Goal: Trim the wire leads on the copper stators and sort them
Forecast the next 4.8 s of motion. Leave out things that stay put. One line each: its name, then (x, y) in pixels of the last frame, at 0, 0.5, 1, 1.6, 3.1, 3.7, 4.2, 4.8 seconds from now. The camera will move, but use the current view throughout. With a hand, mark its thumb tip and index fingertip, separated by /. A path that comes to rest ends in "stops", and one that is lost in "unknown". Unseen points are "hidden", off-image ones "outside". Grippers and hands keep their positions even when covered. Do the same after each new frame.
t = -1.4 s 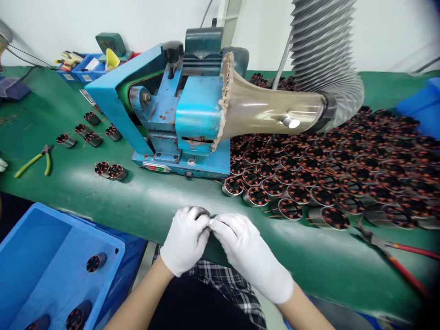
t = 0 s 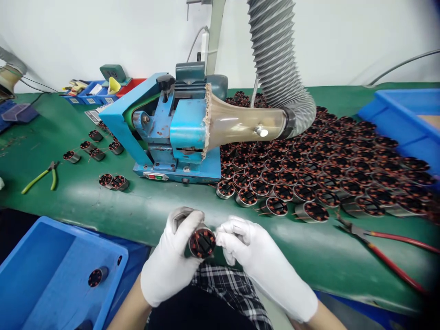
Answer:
copper-wound stator: (201, 242) (198, 237) (198, 236) (174, 225) (192, 234) (191, 234) (191, 237) (194, 245)
left hand: (201, 246)/(206, 223) (203, 251)/(209, 239) (192, 237)/(203, 223) (184, 236)/(179, 215) (202, 248)/(197, 225) (199, 247)/(190, 232) (199, 255)/(195, 220) (196, 257)/(198, 228)
right hand: (218, 231)/(222, 250) (217, 231)/(228, 255) (206, 225)/(211, 239) (241, 217)/(231, 221) (205, 191)/(202, 198) (206, 229)/(204, 232) (211, 223)/(205, 212) (217, 236)/(211, 248)

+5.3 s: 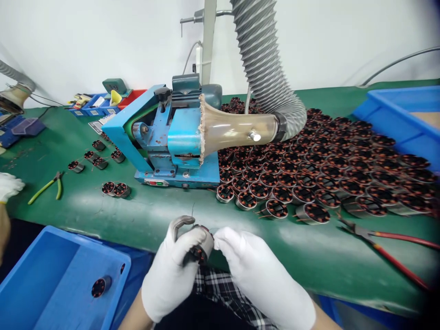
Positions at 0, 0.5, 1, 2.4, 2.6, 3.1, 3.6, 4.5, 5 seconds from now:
copper-wound stator: (200, 245) (203, 251) (201, 241) (192, 237) (193, 236) (193, 239) (192, 240) (198, 244) (195, 250)
left hand: (193, 250)/(204, 237) (205, 263)/(206, 243) (198, 252)/(205, 240) (198, 251)/(195, 220) (199, 250)/(195, 221) (201, 255)/(199, 231) (197, 256)/(197, 224) (192, 257)/(202, 252) (199, 259)/(203, 244)
right hand: (223, 239)/(219, 253) (220, 241)/(226, 258) (223, 239)/(219, 253) (213, 221)/(217, 223) (210, 237)/(206, 238) (211, 235)/(214, 244) (207, 243)/(200, 233) (219, 241)/(218, 256) (217, 244)/(227, 262)

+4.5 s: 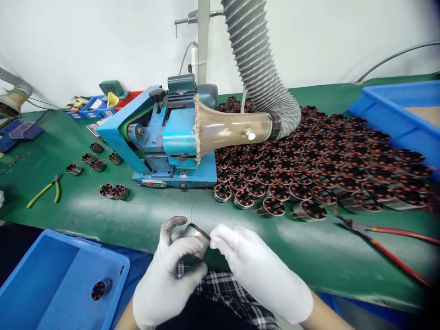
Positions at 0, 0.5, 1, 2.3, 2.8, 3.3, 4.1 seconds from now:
copper-wound stator: (195, 244) (192, 250) (193, 249) (192, 237) (192, 240) (206, 245) (215, 257)
red-handled cutting pliers: (370, 235) (370, 235) (370, 235) (370, 235) (370, 235) (333, 279) (239, 289)
left hand: (189, 257)/(199, 252) (196, 259)/(199, 243) (189, 250)/(191, 231) (194, 245)/(201, 216) (196, 243)/(201, 226) (209, 245)/(208, 243) (217, 253)/(217, 254)
right hand: (216, 240)/(215, 255) (214, 243)/(224, 261) (207, 239)/(211, 255) (208, 232)/(207, 243) unknown

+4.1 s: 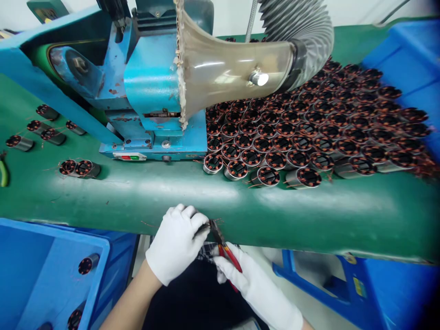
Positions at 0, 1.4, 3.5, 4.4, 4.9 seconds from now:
copper-wound stator: (202, 228) (195, 219) (213, 203) hidden hidden
red-handled cutting pliers: (223, 249) (218, 242) (355, 202) (355, 194) (355, 194)
left hand: (205, 227)/(205, 227) (195, 219)/(198, 218) unknown
right hand: (215, 257)/(217, 265) (211, 253)/(210, 256) (337, 203)/(347, 201) (304, 189)/(296, 178) unknown

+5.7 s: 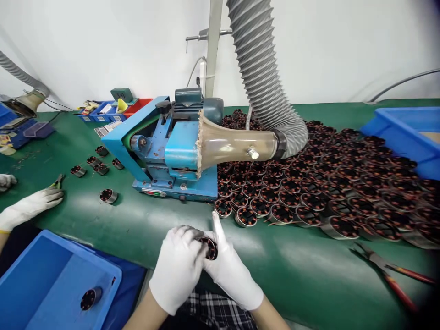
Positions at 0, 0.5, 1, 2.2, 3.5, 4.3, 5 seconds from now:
copper-wound stator: (208, 247) (205, 253) (205, 252) (213, 255) (206, 252) (204, 258) (203, 266)
left hand: (201, 241)/(204, 242) (206, 275)/(200, 223) (212, 270)/(200, 224) (224, 272)/(228, 226) (214, 271)/(210, 239) (211, 286)/(222, 287) (203, 275)/(215, 261)
right hand: (199, 251)/(214, 211) (210, 240)/(207, 241) (246, 242)/(242, 236) (219, 252)/(212, 240) (232, 256)/(217, 247) (235, 262)/(227, 273) (227, 260)/(233, 288)

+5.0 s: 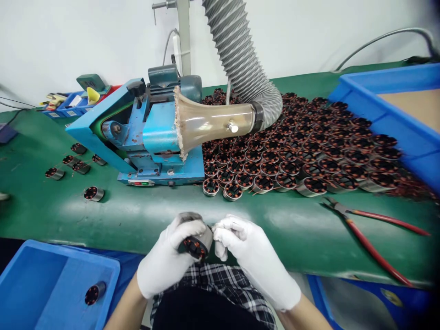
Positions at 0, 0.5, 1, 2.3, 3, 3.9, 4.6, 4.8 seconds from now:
copper-wound stator: (198, 243) (190, 231) (178, 223) (187, 230) (186, 232) (188, 235) (187, 240) (186, 241)
left hand: (196, 249)/(206, 234) (187, 232)/(196, 220) (185, 231)/(180, 210) (198, 243)/(184, 209) (194, 244)/(191, 222) (196, 251)/(192, 228) (194, 253)/(190, 226) (189, 255)/(190, 226)
right hand: (217, 231)/(224, 254) (198, 225)/(200, 233) (228, 210)/(222, 209) (206, 207)/(203, 201) (183, 203)/(188, 216) (198, 227)/(203, 242) (199, 242)/(191, 232) (207, 237)/(199, 244)

